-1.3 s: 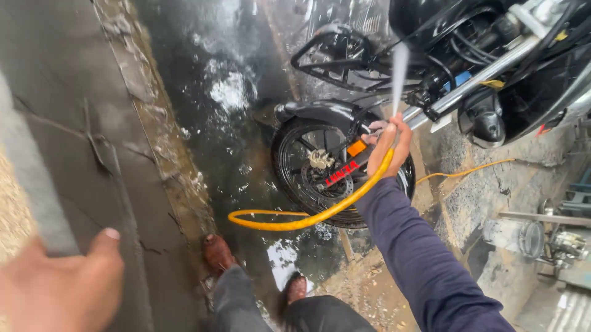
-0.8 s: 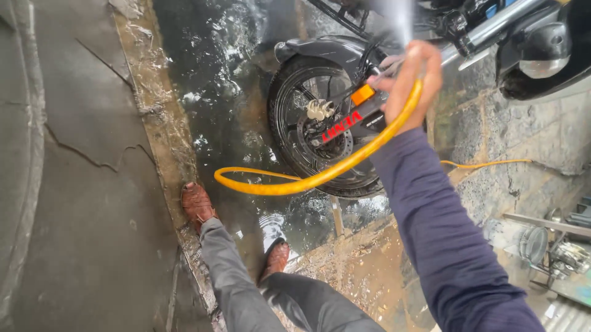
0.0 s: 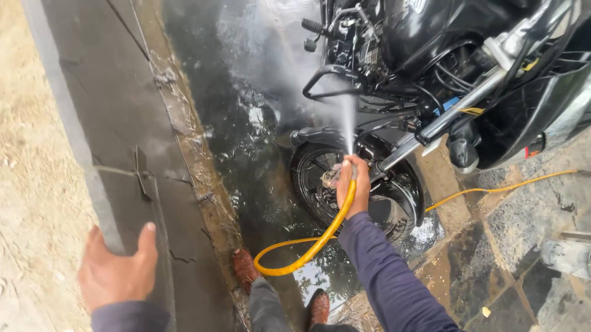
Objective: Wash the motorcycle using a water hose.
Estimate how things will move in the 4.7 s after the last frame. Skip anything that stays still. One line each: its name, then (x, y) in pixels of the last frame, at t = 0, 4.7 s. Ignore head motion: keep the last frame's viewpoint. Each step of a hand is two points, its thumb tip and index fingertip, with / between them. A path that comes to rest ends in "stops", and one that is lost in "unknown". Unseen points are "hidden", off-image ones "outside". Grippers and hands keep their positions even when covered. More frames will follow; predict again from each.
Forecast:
yellow water hose with spray nozzle: (328, 234) outside
left hand: (149, 228)/(94, 231) outside/(280, 331)

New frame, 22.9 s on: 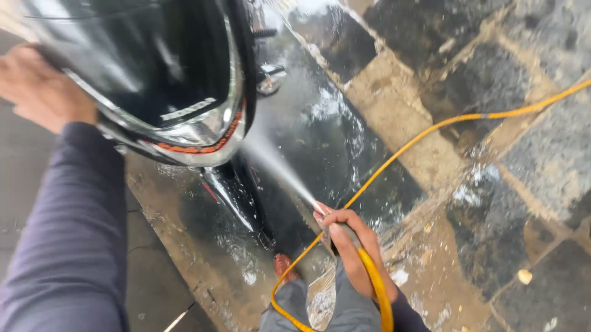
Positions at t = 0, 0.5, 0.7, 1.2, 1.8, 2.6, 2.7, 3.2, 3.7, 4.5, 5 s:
yellow water hose with spray nozzle: (379, 286) (371, 318) (306, 277) (301, 309) (291, 266) (289, 260) (288, 261) (274, 269) (237, 284) (296, 269) (412, 231)
right hand: (335, 228)/(326, 224) (237, 238)/(237, 229) (236, 224)/(237, 217) (292, 285)/(273, 256) (287, 229)/(294, 210) (284, 226)/(292, 203) (282, 226)/(291, 204) (255, 231)/(259, 208) (213, 240)/(218, 220) (253, 217)/(249, 209) (382, 174)/(370, 173)

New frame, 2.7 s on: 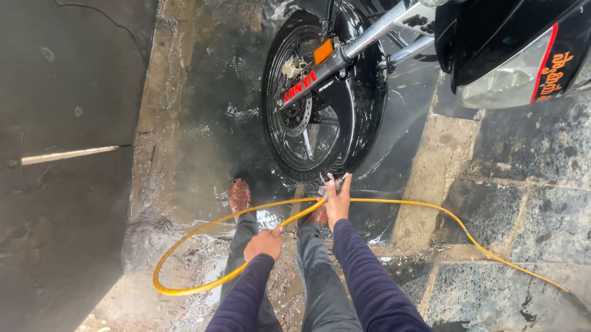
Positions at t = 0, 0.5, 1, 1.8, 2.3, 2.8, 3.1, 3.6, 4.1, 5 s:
yellow water hose with spray nozzle: (300, 214) (290, 212) (267, 203) (367, 257) (466, 307) (518, 279) outside outside outside outside
black Honda motorcycle: (425, 51) (425, 51) (425, 51) (425, 51) (425, 51) (425, 51) (425, 51) (425, 51) (425, 51) outside
left hand: (279, 227)/(270, 237) (273, 231)/(267, 238) (245, 232)/(244, 241) (324, 287)/(319, 293) unknown
right hand: (329, 182)/(350, 171) (309, 164)/(328, 147) (283, 137)/(297, 121) (404, 181)/(394, 165) (496, 246)/(478, 232) outside outside outside outside outside

